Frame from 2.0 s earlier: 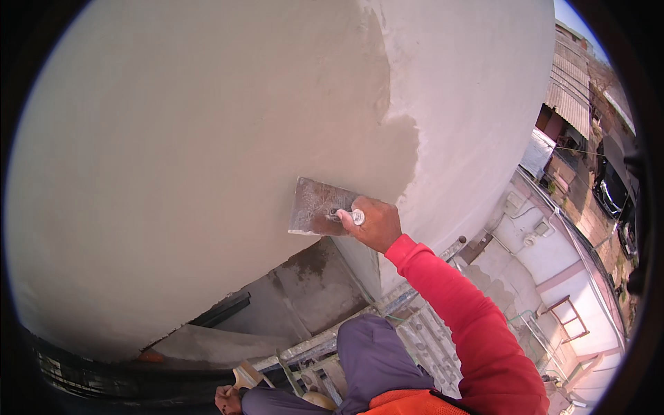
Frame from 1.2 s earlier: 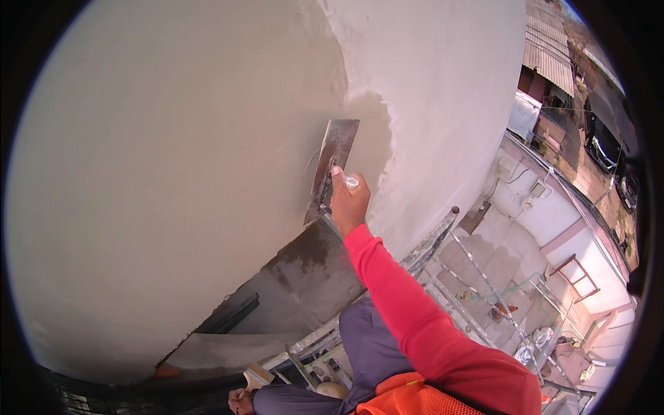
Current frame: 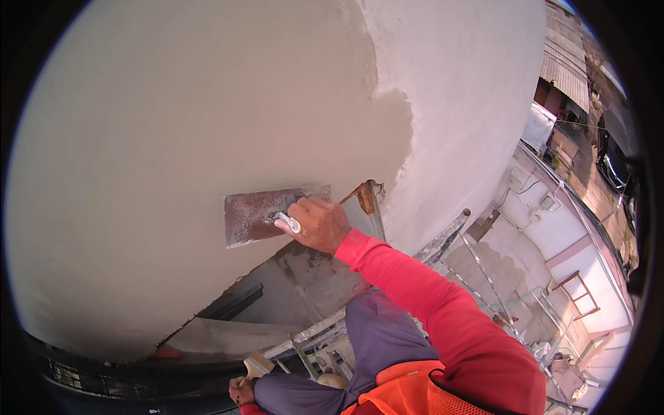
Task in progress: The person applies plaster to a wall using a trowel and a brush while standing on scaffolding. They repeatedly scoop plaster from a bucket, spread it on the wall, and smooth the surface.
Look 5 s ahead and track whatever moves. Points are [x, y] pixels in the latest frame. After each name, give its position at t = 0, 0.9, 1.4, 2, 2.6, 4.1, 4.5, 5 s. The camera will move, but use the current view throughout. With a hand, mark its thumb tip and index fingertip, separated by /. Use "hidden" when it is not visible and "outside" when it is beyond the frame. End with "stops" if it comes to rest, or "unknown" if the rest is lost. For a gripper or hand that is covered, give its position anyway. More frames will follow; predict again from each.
metal plastering trowel: [275, 215] [365, 170] [228, 147] [251, 119] [347, 148] [345, 281] [333, 321] [346, 248]
wooden-handled paintbrush: [256, 366] [257, 367] [259, 366] [259, 366] [259, 365] [315, 328] [307, 286] [262, 335]
left hand: [246, 378]/[244, 381] [245, 377]/[243, 381] [247, 378]/[245, 381] [248, 379]/[247, 380] [248, 377]/[246, 379] [295, 367]/[290, 356] [304, 321]/[300, 308] [260, 357]/[254, 352]
right hand: [281, 223]/[298, 217] [373, 169]/[371, 185] [233, 167]/[253, 175] [257, 133]/[281, 132] [349, 145]/[354, 160] [353, 269]/[337, 276] [335, 301]/[342, 316] [350, 241]/[354, 251]

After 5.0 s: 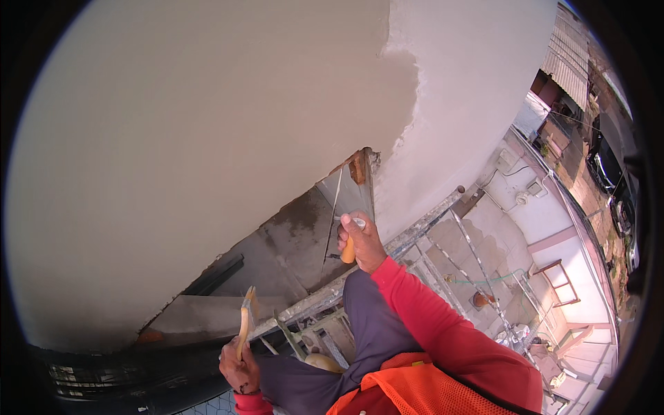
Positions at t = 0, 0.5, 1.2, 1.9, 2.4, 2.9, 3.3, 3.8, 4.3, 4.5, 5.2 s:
metal plastering trowel: [338, 222] [397, 133] [288, 169] [256, 305] [303, 294] [320, 325] [262, 342] [122, 354] [73, 374] [96, 376] [155, 337]
wooden-handled paintbrush: [246, 320] [251, 332] [247, 337] [240, 346] [246, 347] [265, 359] [251, 405] outside outside outside outside
left hand: [246, 344]/[239, 339] [247, 356]/[242, 355] [245, 361]/[240, 360] [245, 368]/[239, 366] [256, 369]/[248, 367] [274, 374]/[271, 373] outside/[253, 414] outside outside outside outside
right hand: [344, 214]/[347, 225] [406, 130]/[406, 143] [297, 177]/[307, 188] [258, 301]/[272, 303] [306, 280]/[294, 291] [318, 308]/[306, 323] [244, 310]/[251, 333] [105, 312]/[113, 338] [54, 329]/[69, 367] [89, 377]/[105, 373] [166, 357]/[162, 345]

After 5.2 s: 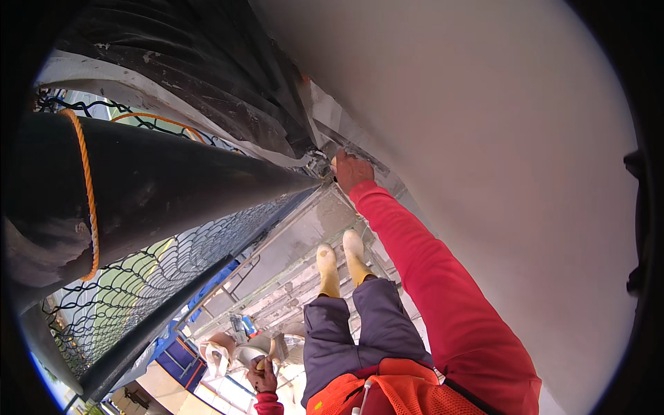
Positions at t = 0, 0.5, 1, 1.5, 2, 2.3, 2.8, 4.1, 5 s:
metal plastering trowel: [351, 148] [365, 120] [353, 178] [328, 130] [327, 103] [337, 99] [361, 120] [445, 310] [432, 340]
wooden-handled paintbrush: [269, 355] [275, 356] [274, 346] [277, 343] [282, 345] [282, 342] [275, 334] [269, 282] [330, 250]
left hand: [269, 358]/[266, 361] [271, 362]/[268, 363] [270, 355]/[265, 356] [272, 352]/[267, 355] [277, 354]/[273, 356] [276, 352]/[271, 354] [271, 344]/[267, 343] [265, 286]/[258, 284] [322, 257]/[318, 248]
right hand: [333, 166]/[345, 158] [349, 133]/[356, 129] [343, 196]/[352, 189] [315, 148]/[326, 144] [306, 113]/[317, 110] [313, 107]/[322, 107] [337, 131]/[344, 130] [421, 320]/[431, 313] [428, 352]/[435, 347]

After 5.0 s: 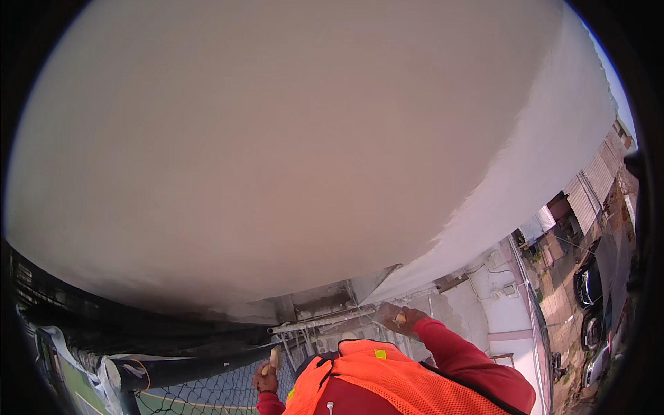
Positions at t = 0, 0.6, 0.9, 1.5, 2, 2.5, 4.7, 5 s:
metal plastering trowel: [390, 316] [441, 327] [444, 344] outside outside outside outside outside
wooden-handled paintbrush: [273, 360] [392, 345] [421, 365] [442, 388] [432, 404] outside outside outside
left hand: [273, 366]/[269, 365] [366, 363]/[374, 349] [396, 379]/[408, 371] [439, 385]/[439, 378] [436, 401]/[436, 397] outside outside outside
right hand: [397, 323]/[403, 313] [445, 331]/[435, 325] [444, 354]/[438, 345] outside outside outside outside outside

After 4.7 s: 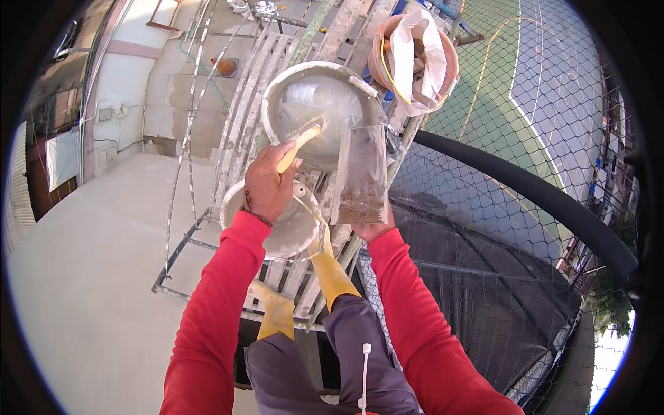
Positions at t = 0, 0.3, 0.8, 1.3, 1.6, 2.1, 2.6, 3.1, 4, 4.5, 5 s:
metal plastering trowel: [361, 175] [277, 157] [123, 275] [103, 362] [133, 409] [84, 369] [86, 371] [81, 374] outside [130, 405] [162, 413]
wooden-handled paintbrush: [301, 140] [204, 264] [95, 402] hidden outside outside hidden hidden outside outside outside
left hand: [298, 158]/[294, 142] [207, 314]/[190, 290] outside/[102, 410] unknown
right hand: [373, 184]/[356, 174] [293, 170]/[271, 168] [147, 290]/[132, 288] [120, 372]/[119, 368] [143, 414]/[140, 410] [92, 374]/[92, 373] [89, 374]/[93, 373] [81, 375]/[89, 375] outside [125, 404]/[131, 406] [153, 412]/[160, 414]

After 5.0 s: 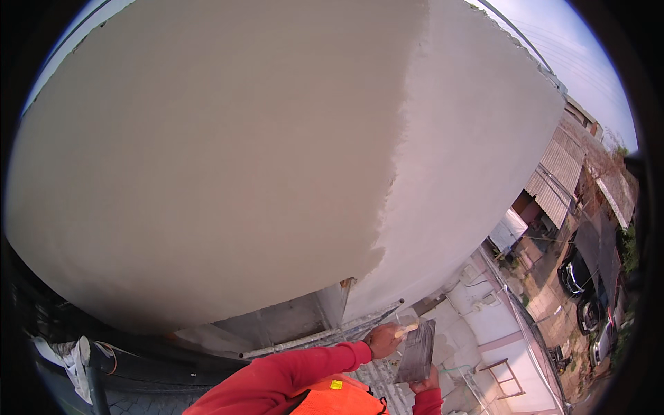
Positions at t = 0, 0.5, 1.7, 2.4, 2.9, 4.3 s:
metal plastering trowel: [417, 352] [385, 332] [316, 331] [257, 353] [234, 358] [228, 345]
wooden-handled paintbrush: [407, 327] [364, 323] [268, 350] [218, 367] [210, 376] [195, 369]
left hand: [404, 340]/[404, 330] [363, 330]/[360, 322] [273, 353]/[268, 350] [227, 374]/[221, 371] [213, 381]/[210, 381] [190, 375]/[192, 375]
right hand: [426, 358]/[419, 353] [391, 336]/[382, 333] [327, 325]/[317, 330] [259, 343]/[258, 351] [233, 347]/[237, 354] [222, 329]/[230, 339]

